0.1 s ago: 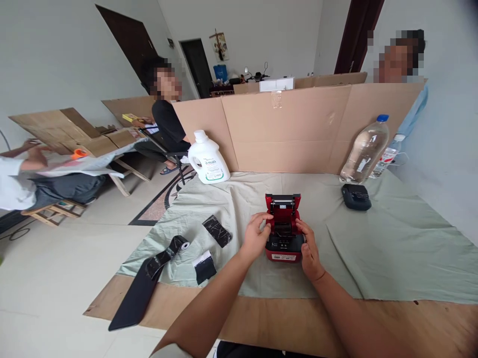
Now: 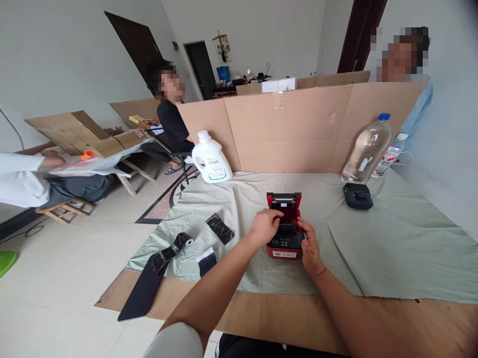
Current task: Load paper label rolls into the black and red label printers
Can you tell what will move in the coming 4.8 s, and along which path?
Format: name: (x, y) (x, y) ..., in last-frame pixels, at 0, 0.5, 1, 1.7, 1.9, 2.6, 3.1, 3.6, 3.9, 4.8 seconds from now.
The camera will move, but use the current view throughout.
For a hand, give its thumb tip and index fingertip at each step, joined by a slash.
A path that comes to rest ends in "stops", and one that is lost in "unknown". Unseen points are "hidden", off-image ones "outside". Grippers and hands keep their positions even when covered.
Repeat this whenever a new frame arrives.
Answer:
black label roll with short strip: (285, 227) (286, 225) (221, 231) stops
black label roll with short strip: (220, 229) (220, 229) (220, 229) (209, 209) (220, 203) (281, 234) (283, 233) hidden hidden hidden
left hand: (282, 221)/(283, 217) (285, 229)/(285, 223) (235, 220)/(233, 212) (209, 209)/(206, 201) (222, 205)/(221, 198) (286, 229)/(287, 224) (282, 199)/(281, 190) (274, 239)/(277, 225) (272, 240)/(274, 226) unknown
right hand: (304, 239)/(298, 223) (303, 238)/(297, 224) (303, 238)/(296, 225) (301, 238)/(295, 226) (299, 237)/(296, 226) (290, 250)/(284, 243) (288, 249)/(285, 243) (281, 252)/(293, 226) (281, 252)/(295, 222) (301, 241)/(300, 218)

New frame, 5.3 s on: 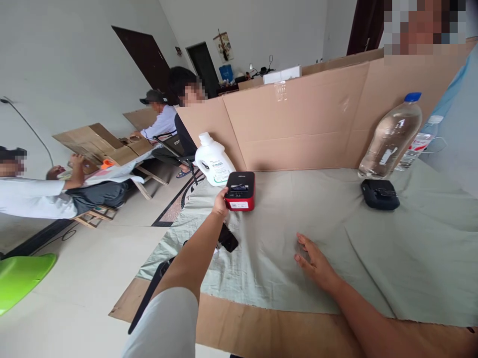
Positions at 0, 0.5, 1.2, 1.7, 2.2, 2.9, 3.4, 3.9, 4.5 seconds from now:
red and black label printer: (240, 191) (229, 187) stops
small black label printer: (379, 194) (379, 194) (378, 191) (337, 204) (299, 248) stops
left hand: (228, 188)/(231, 187) (212, 180)/(215, 181) (311, 262)/(312, 240) (321, 300)/(328, 278) (282, 248)/(287, 233) (284, 243)/(286, 225) (285, 245)/(286, 227) stops
right hand: (296, 255)/(297, 234) (289, 264)/(287, 246) (353, 197)/(361, 186) (333, 212)/(343, 195) (290, 268)/(299, 243) (300, 251)/(308, 232) (300, 251)/(307, 231) (299, 251)/(309, 230) (305, 246)/(310, 231)

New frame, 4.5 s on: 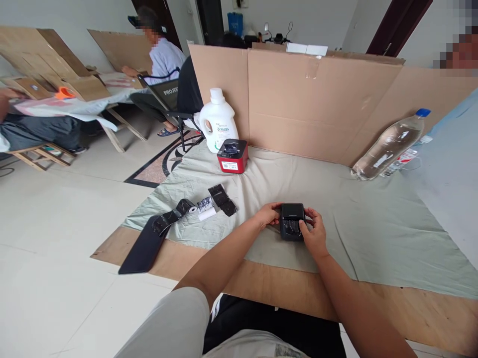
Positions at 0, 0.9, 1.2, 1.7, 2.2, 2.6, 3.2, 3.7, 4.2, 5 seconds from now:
white label roll with dark strip: (205, 208) (205, 208) (206, 208) (246, 231) (264, 226) (280, 209) (297, 218) (297, 216) hidden hidden
black label roll with bluish printed strip: hidden hidden hidden (292, 214) (294, 213) (232, 259) (190, 249) stops
left hand: (279, 219)/(285, 204) (269, 220)/(274, 213) (206, 219)/(210, 208) (239, 221)/(246, 216) (264, 220)/(262, 218) (285, 204)/(281, 201) (292, 214)/(294, 213) (290, 208)/(293, 188) (293, 227)/(297, 213) (276, 218)/(278, 210)
right hand: (301, 220)/(307, 209) (297, 215)/(293, 211) (293, 214)/(292, 212) (294, 217)/(291, 213) (298, 212)/(294, 205) (233, 247)/(234, 237) (302, 240)/(297, 234) (297, 233)/(295, 226) (296, 236)/(296, 228) (278, 232)/(295, 208)

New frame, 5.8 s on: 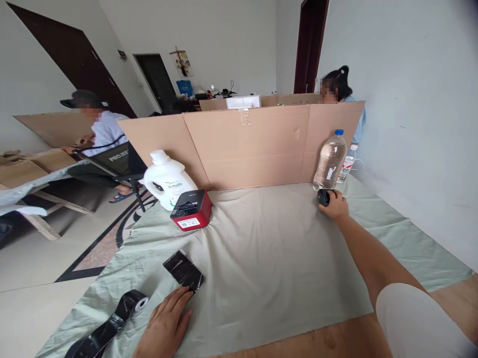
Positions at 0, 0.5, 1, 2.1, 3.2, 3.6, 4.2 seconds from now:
red and black label printer: (191, 210) (191, 210) (208, 209) (272, 243) stops
black label roll with short strip: hidden hidden hidden hidden (275, 240) (276, 241) (151, 290)
left hand: (188, 312)/(193, 296) (157, 219)/(161, 218) (191, 211)/(193, 204) (256, 251)/(262, 229) (265, 230)/(271, 226) (275, 238)/(273, 232) (164, 271)/(172, 261)
right hand: (319, 205)/(326, 193) (240, 210)/(243, 199) (220, 221)/(224, 202) (280, 250)/(282, 252) (297, 251)/(285, 236) stops

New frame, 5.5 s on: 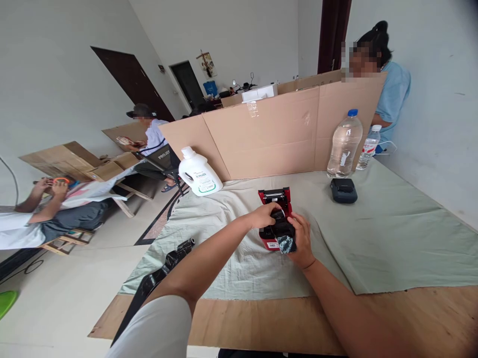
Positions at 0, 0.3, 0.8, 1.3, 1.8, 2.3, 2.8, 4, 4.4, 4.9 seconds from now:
red and black label printer: (276, 225) (275, 223) (276, 223) (278, 224) (278, 223) (276, 224) (266, 217) (210, 198) stops
small black label printer: (344, 190) (344, 190) (344, 190) (344, 190) (344, 190) (344, 190) (344, 190) (344, 190) (340, 189) (274, 228)
left hand: (273, 223)/(284, 213) (275, 222)/(284, 215) (279, 210)/(285, 208) (266, 221)/(271, 210) (267, 232)/(267, 220) (256, 219)/(263, 219) (247, 214)/(255, 213) (270, 228)/(267, 218) (270, 234)/(269, 222) (264, 235)/(266, 225)
right hand: (282, 235)/(286, 220) (283, 237)/(277, 230) (278, 238)/(278, 230) (276, 243)/(286, 219) (271, 240)/(284, 218) (296, 222)/(291, 216) (291, 230)/(287, 213) (289, 216)/(290, 210) (331, 195)/(342, 185) (270, 239)/(275, 222)

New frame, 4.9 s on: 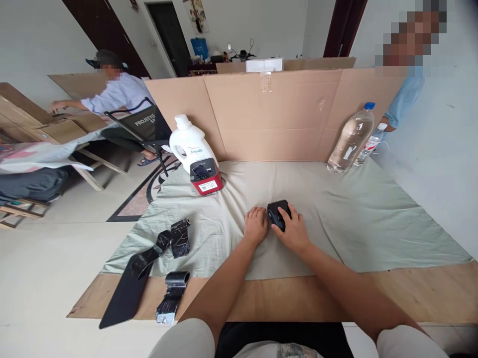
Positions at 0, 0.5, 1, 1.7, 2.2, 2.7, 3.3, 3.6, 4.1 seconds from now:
white label roll with dark strip: hidden hidden hidden hidden (278, 213) (281, 212) (279, 212) (274, 210) (202, 281)
left hand: (265, 219)/(268, 210) (261, 217)/(266, 211) (269, 217)/(267, 205) (268, 218)/(268, 204) (268, 216)/(273, 209) (281, 216)/(282, 215) (277, 216)/(280, 209) (270, 214)/(275, 207) (198, 276)/(203, 261)
right hand: (274, 223)/(279, 208) (279, 219)/(281, 219) (279, 220)/(286, 205) (283, 217)/(287, 206) (286, 214)/(284, 204) (291, 212)/(288, 207) (287, 215)/(283, 207) (286, 218)/(280, 209) (284, 218)/(280, 209)

